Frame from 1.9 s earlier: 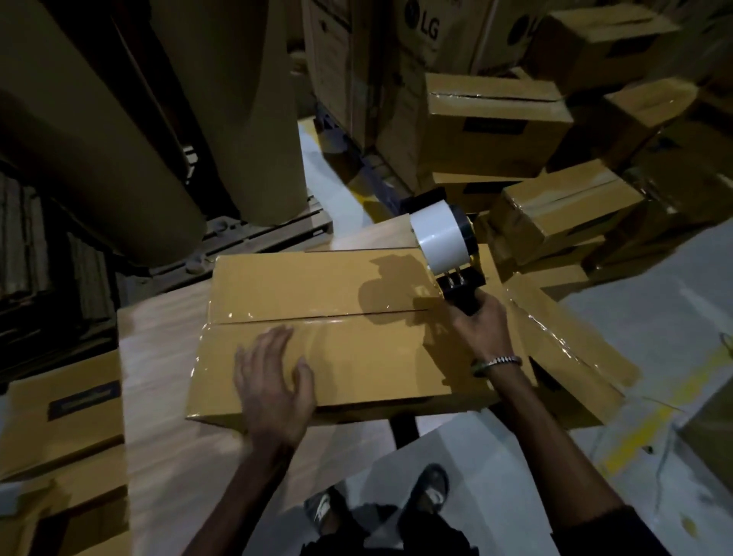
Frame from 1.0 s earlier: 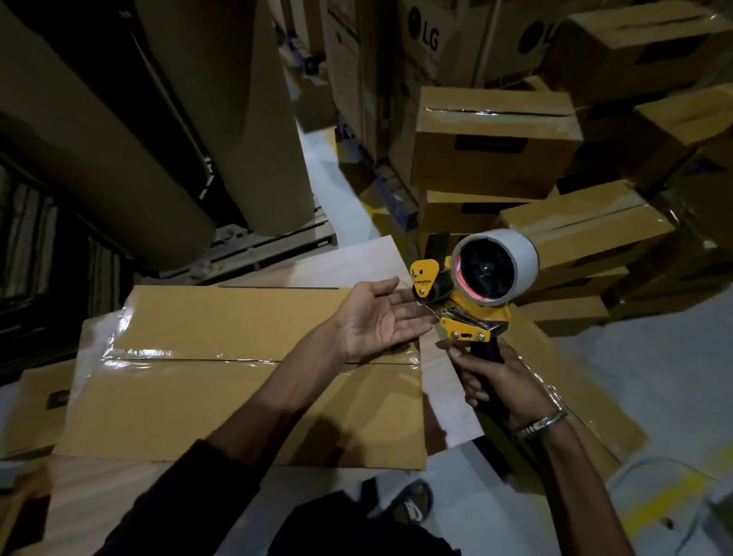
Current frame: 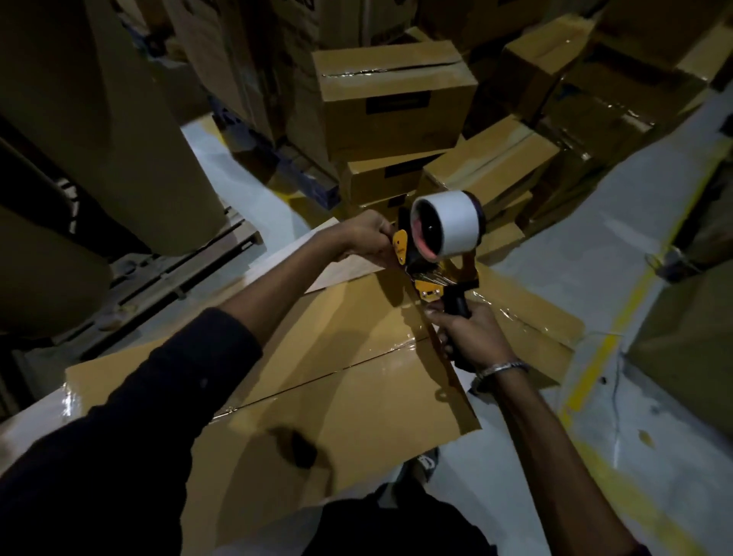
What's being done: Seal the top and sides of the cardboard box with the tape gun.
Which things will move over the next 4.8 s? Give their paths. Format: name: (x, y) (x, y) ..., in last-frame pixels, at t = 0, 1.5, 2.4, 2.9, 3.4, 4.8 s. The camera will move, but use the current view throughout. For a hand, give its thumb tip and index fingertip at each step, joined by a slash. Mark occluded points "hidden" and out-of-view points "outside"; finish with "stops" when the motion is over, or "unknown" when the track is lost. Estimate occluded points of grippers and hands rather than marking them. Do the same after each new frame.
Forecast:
yellow and black tape gun: (439, 252) (438, 255) (450, 289) (472, 319) (492, 364) (554, 498)
brown cardboard box with clear tape: (281, 401) (286, 394) (280, 392) (282, 397) (273, 418) (279, 482)
left hand: (388, 258)/(398, 259) (392, 267)/(400, 272) (400, 264)/(405, 263) (415, 291)/(417, 284) (421, 302)/(424, 297) (473, 413)/(468, 389)
right hand: (427, 312)/(427, 314) (422, 309)/(423, 314) (438, 348)/(447, 351) (455, 376)/(463, 370) (483, 433)/(484, 429) outside

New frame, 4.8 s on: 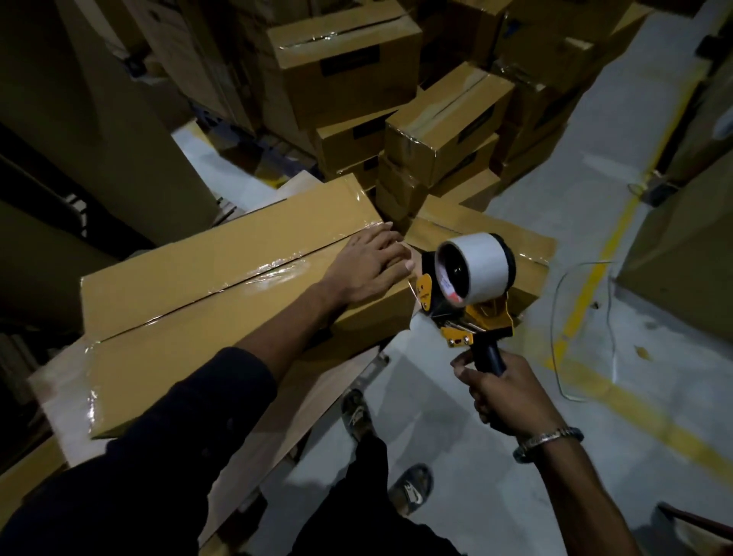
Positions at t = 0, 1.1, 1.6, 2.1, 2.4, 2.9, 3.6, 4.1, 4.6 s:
yellow and black tape gun: (467, 300) (428, 337) (447, 342) (500, 299) (493, 266) (452, 219) (406, 157) (249, 195) (39, 353)
brown cardboard box with clear tape: (240, 298) (241, 298) (247, 298) (238, 305) (237, 313) (240, 324) (250, 317) (260, 305) (315, 275)
left hand: (407, 261)/(408, 253) (415, 271)/(409, 256) (427, 292)/(424, 288) (414, 317)/(419, 287) (419, 273)/(429, 254) (370, 221)/(355, 195) (362, 216)/(351, 193) (215, 292)/(189, 285) (70, 418)/(87, 411)
right hand: (460, 366)/(456, 366) (432, 413)/(422, 413) (446, 415)/(434, 406) (471, 357)/(458, 343) (457, 301)/(449, 302) (403, 251)/(418, 248) (374, 192)/(389, 191) (280, 222)/(295, 216) (32, 393)/(71, 374)

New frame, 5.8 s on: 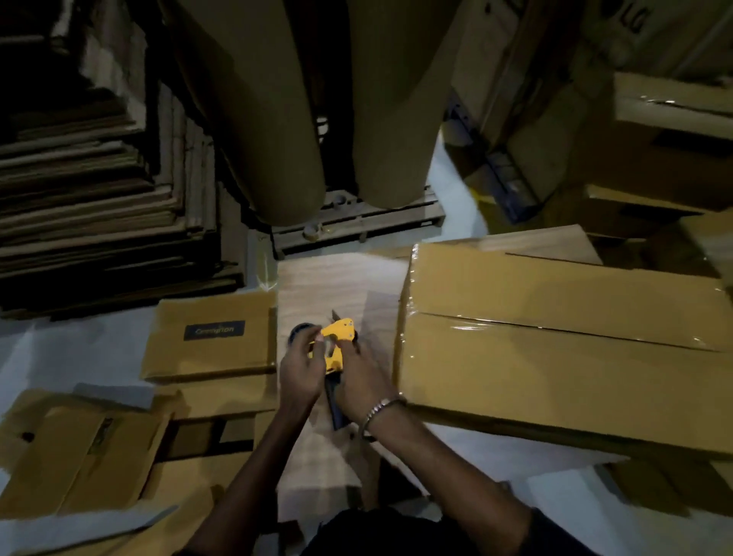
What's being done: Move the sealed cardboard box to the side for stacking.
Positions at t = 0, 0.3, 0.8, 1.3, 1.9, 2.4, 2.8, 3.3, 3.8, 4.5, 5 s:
brown cardboard box with clear tape: (567, 344) (561, 351) (504, 342) (522, 344) (515, 352) (671, 394) outside outside outside outside outside
left hand: (320, 336)/(321, 330) (436, 298)/(414, 282) (468, 289)/(418, 276) (473, 289)/(419, 278) (510, 328)/(438, 299) outside/(667, 302) outside outside outside outside outside
right hand: (340, 373)/(339, 342) (485, 313)/(483, 301) (689, 277)/(713, 268) outside outside outside outside outside outside outside outside

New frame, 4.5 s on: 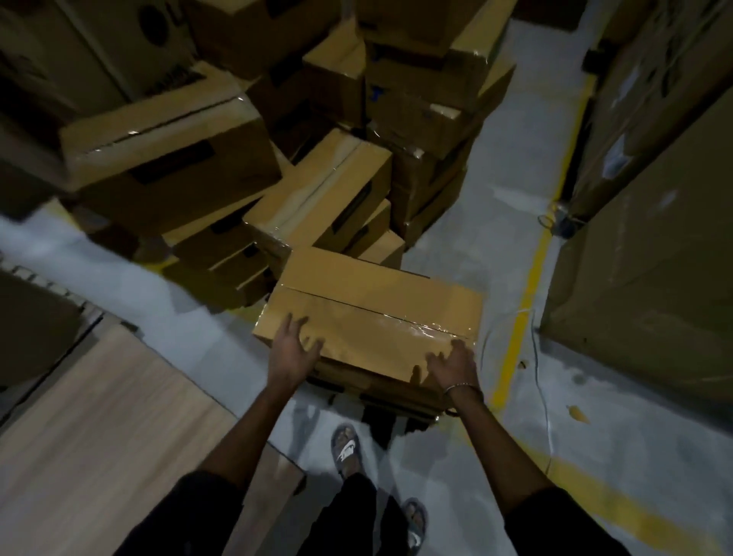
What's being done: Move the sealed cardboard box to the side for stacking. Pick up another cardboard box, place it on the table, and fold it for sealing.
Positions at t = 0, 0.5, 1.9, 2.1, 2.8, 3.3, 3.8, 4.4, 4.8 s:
brown cardboard box with clear tape: (372, 321) (353, 324) stops
left hand: (323, 339)/(306, 321) outside outside outside outside outside unknown
right hand: (427, 357)/(451, 348) (311, 520)/(322, 500) outside outside outside outside unknown

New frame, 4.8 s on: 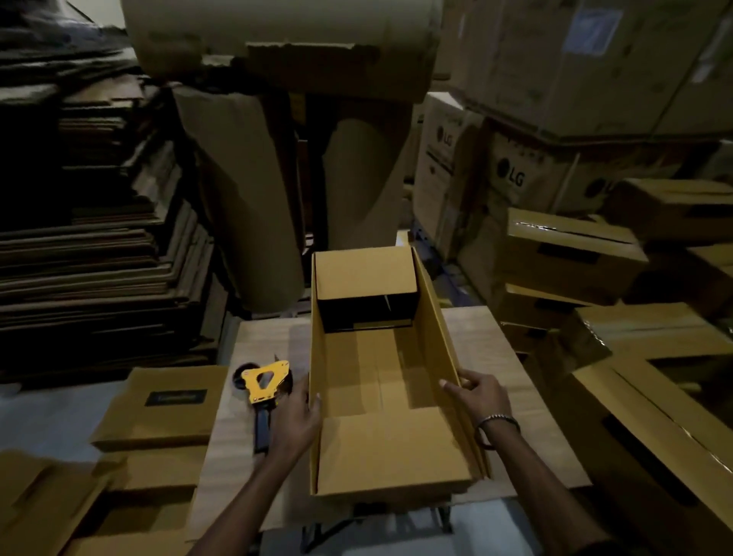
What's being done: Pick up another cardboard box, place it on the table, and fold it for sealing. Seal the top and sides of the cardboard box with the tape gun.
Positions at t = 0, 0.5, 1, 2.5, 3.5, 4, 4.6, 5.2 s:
yellow and black tape gun: (263, 387) (263, 387) (263, 387) (263, 387) (262, 381) (268, 367) (335, 323) (445, 343)
left hand: (318, 391)/(316, 373) (344, 381)/(337, 392) (302, 398)/(283, 401) (398, 404)/(349, 377) (228, 433)/(216, 430) (222, 424)/(225, 428) (310, 326)/(319, 341) (399, 363)/(406, 361)
right hand: (438, 384)/(459, 374) (448, 373)/(460, 377) (476, 369)/(498, 372) (417, 407)/(448, 375) (240, 418)/(272, 408) (261, 385)/(268, 400) (342, 364)/(334, 363) (467, 393)/(444, 386)

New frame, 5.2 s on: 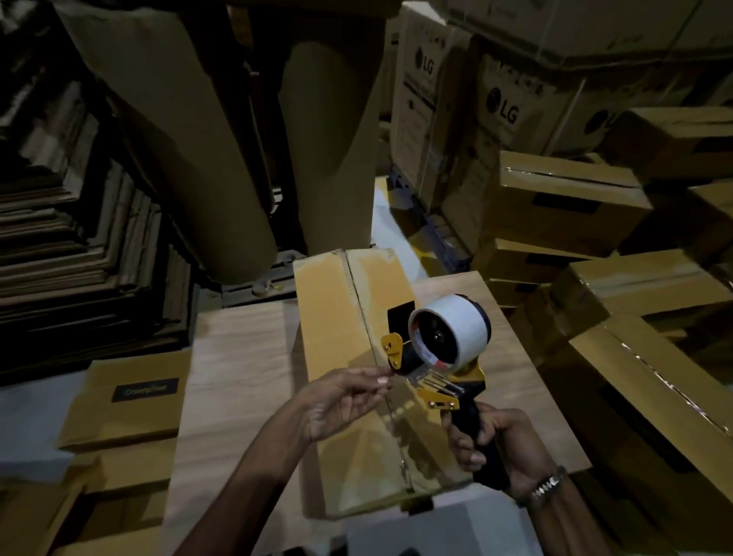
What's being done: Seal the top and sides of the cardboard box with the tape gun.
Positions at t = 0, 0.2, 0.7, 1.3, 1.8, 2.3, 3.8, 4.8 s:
yellow and black tape gun: (441, 361) (465, 367) (474, 353) (480, 346) (451, 345) (449, 350) (421, 373) (451, 364)
left hand: (383, 391)/(392, 378) (402, 400)/(410, 391) (416, 388)/(421, 381) (429, 377)/(427, 355) (431, 370)/(427, 372) (407, 399)/(418, 390) (374, 333)/(367, 357) (384, 341)/(390, 341)
right hand: (473, 442)/(442, 423) (482, 443)/(462, 430) (465, 405)/(469, 418) (468, 400)/(449, 404) (440, 402)/(422, 404) (444, 406)/(429, 407) (422, 435)/(429, 441) (456, 393)/(429, 412)

